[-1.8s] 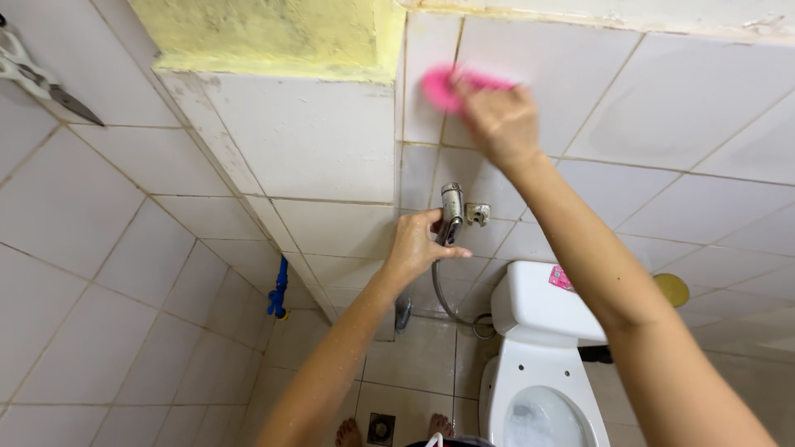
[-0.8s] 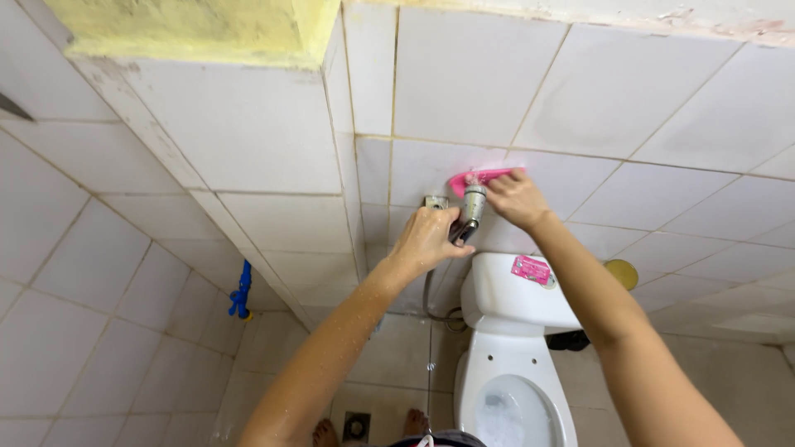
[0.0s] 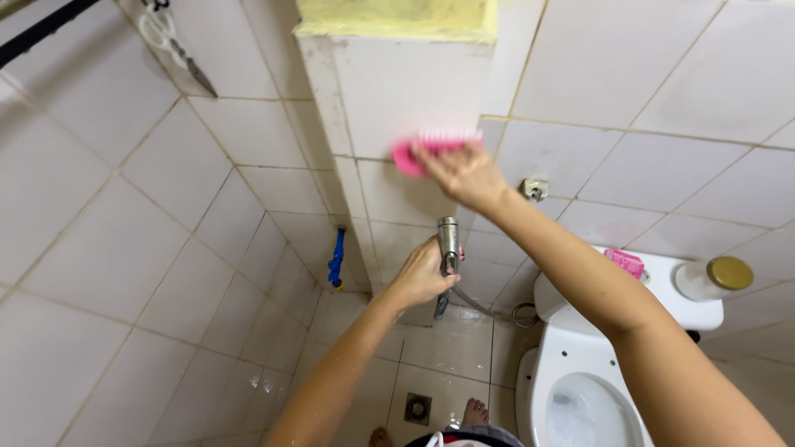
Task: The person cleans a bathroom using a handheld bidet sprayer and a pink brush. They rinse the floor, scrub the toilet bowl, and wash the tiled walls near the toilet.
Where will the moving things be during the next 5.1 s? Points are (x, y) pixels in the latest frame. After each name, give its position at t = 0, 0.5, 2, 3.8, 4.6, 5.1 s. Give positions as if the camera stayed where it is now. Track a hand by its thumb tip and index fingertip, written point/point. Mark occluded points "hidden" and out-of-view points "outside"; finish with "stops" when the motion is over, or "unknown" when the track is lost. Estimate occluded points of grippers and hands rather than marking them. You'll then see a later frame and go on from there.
pink scrub brush: (432, 151) (384, 154) (450, 59) outside (431, 6) outside
chrome handheld bidet sprayer: (448, 246) (452, 252) (465, 250) (450, 244) (456, 243) (454, 264)
left hand: (456, 275)/(455, 253) (454, 269)/(458, 247) (481, 275)/(473, 251) (464, 272)/(457, 248) (468, 272)/(461, 250) (465, 277)/(454, 251)
right hand: (442, 164)/(411, 140) (385, 162)/(356, 143) (457, 96)/(459, 48) outside outside outside

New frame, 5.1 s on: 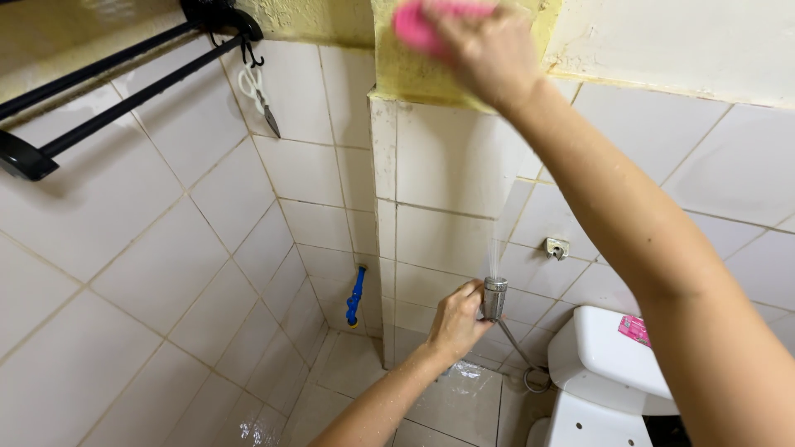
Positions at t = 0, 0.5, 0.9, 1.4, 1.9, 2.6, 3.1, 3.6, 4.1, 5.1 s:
pink scrub brush: (437, 22) outside (444, 72) (416, 36) (439, 57) (489, 82) (462, 175) (543, 206) (662, 231) (687, 277)
chrome handheld bidet sprayer: (493, 300) (479, 301) (463, 287) (477, 297) (472, 298) (471, 288) (473, 282) (559, 253) (657, 258) (581, 260)
left hand: (504, 315)/(494, 288) (488, 314)/(480, 289) (485, 306)/(476, 287) (491, 319)/(483, 302) (486, 320)/(480, 303) (486, 315)/(481, 297) (489, 318)/(472, 297) (548, 289)/(527, 267) (608, 296)/(595, 274) (538, 307)/(528, 287)
right hand: (441, 40)/(436, 9) outside (435, 93)/(423, 55) (423, 60)/(407, 16) (434, 87)/(419, 53) (484, 120)/(490, 86) (456, 200)/(438, 174) (501, 213)/(505, 211) (618, 227)/(610, 230) (548, 251)/(539, 253)

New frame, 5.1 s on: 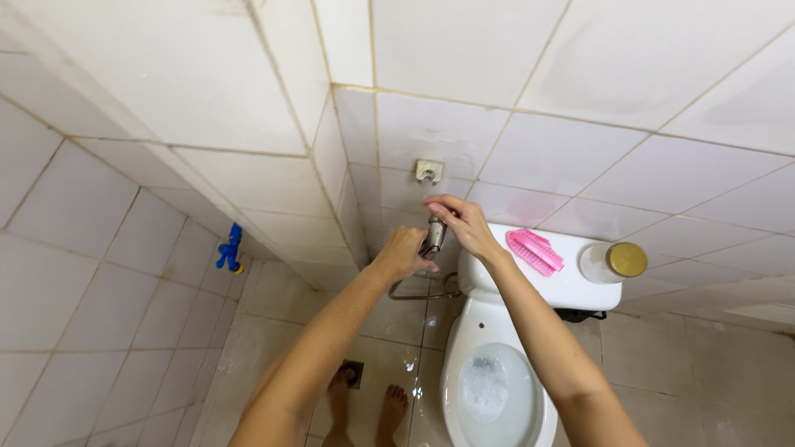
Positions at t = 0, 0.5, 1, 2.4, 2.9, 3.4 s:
pink scrub brush: (535, 251) (535, 251) (576, 231) outside outside outside
chrome handheld bidet sprayer: (435, 237) (453, 253) (476, 130) (344, 235) stops
left hand: (434, 269)/(424, 248) (439, 252)/(448, 241) (493, 153)/(478, 143) outside outside outside
right hand: (438, 207)/(435, 208) (465, 235)/(479, 248) (572, 227)/(562, 244) (35, 121)/(31, 103) outside outside

